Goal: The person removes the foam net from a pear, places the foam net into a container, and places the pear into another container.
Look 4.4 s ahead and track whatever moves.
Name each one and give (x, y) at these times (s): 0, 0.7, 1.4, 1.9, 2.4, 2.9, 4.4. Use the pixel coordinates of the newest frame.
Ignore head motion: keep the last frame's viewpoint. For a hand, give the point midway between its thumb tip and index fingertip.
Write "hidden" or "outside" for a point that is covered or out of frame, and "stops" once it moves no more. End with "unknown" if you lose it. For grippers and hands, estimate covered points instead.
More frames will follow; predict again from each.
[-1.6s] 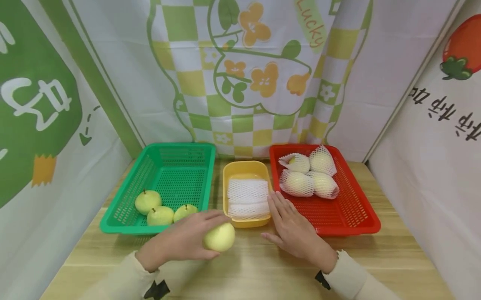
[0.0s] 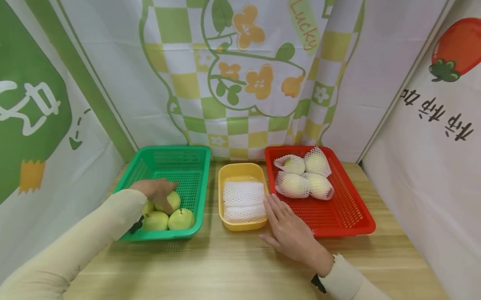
white foam net: (292, 185) (292, 185) (292, 185) (292, 185) (287, 185) (286, 185) (282, 186)
left hand: (171, 197) (183, 191) (206, 226) stops
right hand: (255, 217) (255, 217) (255, 215) (276, 186) (282, 188) (280, 188) (277, 190)

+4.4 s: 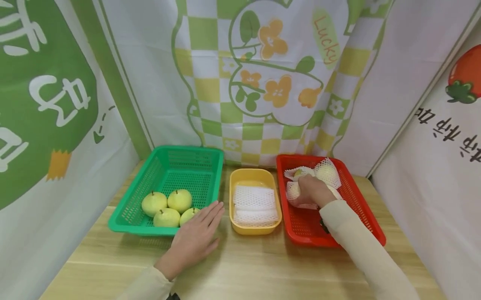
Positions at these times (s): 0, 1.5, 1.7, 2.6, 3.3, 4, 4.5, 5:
yellow-green pear: (298, 192) (259, 252) (259, 254) (257, 254) (259, 256) (245, 257) (235, 257) (229, 256)
white foam net: (295, 193) (255, 253) (254, 255) (256, 253) (260, 255) (254, 257) (254, 258) (266, 254)
right hand: (287, 196) (254, 250) (254, 252) (250, 251) (249, 253) (248, 256) (255, 261) (265, 254)

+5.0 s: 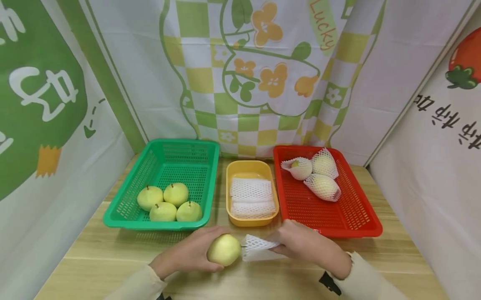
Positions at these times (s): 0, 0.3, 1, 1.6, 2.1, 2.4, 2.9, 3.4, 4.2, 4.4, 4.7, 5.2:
yellow-green pear: (225, 250) (224, 252) (225, 251) (224, 251) (225, 252) (225, 251) (227, 252) (228, 254) (214, 222) (201, 198) (194, 179) (196, 184)
white foam net: (261, 248) (273, 228) (250, 166) (246, 178) (245, 180) (250, 170) stops
left hand: (222, 248) (221, 248) (221, 249) (221, 249) (221, 249) (222, 249) (223, 248) (223, 252) (215, 221) (202, 199) (193, 181) (194, 184)
right hand: (261, 247) (271, 227) (252, 170) (246, 176) (241, 184) (245, 173) (262, 189) (266, 211) stops

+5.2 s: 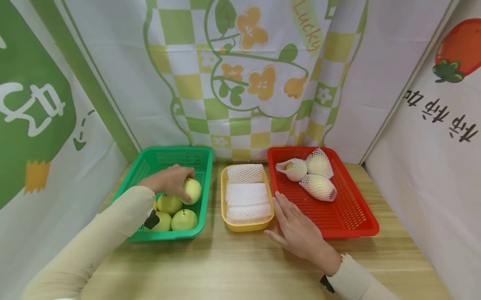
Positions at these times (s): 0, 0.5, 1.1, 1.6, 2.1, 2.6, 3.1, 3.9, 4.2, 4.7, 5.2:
yellow-green pear: (319, 187) (319, 187) (319, 187) (319, 187) (319, 187) (316, 186) (314, 184) (315, 186) (313, 178) (303, 170) (270, 214)
white foam net: (319, 187) (319, 187) (319, 187) (319, 187) (319, 187) (315, 188) (311, 185) (312, 186) (310, 178) (298, 170) (263, 215)
left hand: (188, 191) (190, 192) (187, 181) (202, 210) (204, 224) stops

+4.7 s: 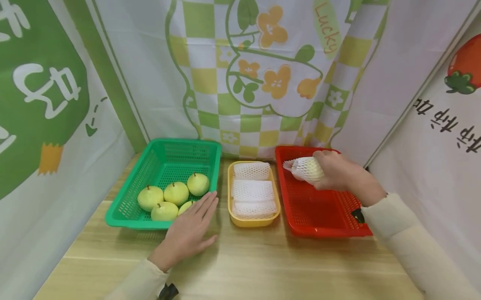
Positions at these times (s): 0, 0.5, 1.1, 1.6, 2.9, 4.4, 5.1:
yellow-green pear: (313, 170) (281, 210) (258, 253) (258, 253) (259, 262) (233, 253) (234, 253)
white foam net: (308, 170) (275, 211) (252, 256) (252, 254) (260, 262) (266, 257) (258, 172)
left hand: (212, 216) (212, 216) (211, 215) (224, 238) (250, 257) (231, 250) (232, 251)
right hand: (306, 173) (276, 211) (254, 253) (250, 250) (260, 263) (266, 253) (263, 173)

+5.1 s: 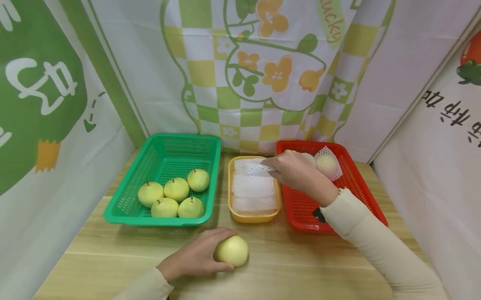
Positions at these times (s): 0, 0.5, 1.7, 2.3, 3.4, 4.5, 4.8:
yellow-green pear: (232, 251) (232, 251) (234, 250) (235, 252) (171, 179) (165, 175) (167, 176)
left hand: (231, 248) (230, 247) (232, 247) (234, 247) (170, 180) (163, 174) (163, 172)
right hand: (263, 170) (249, 166) (261, 180) (267, 206) stops

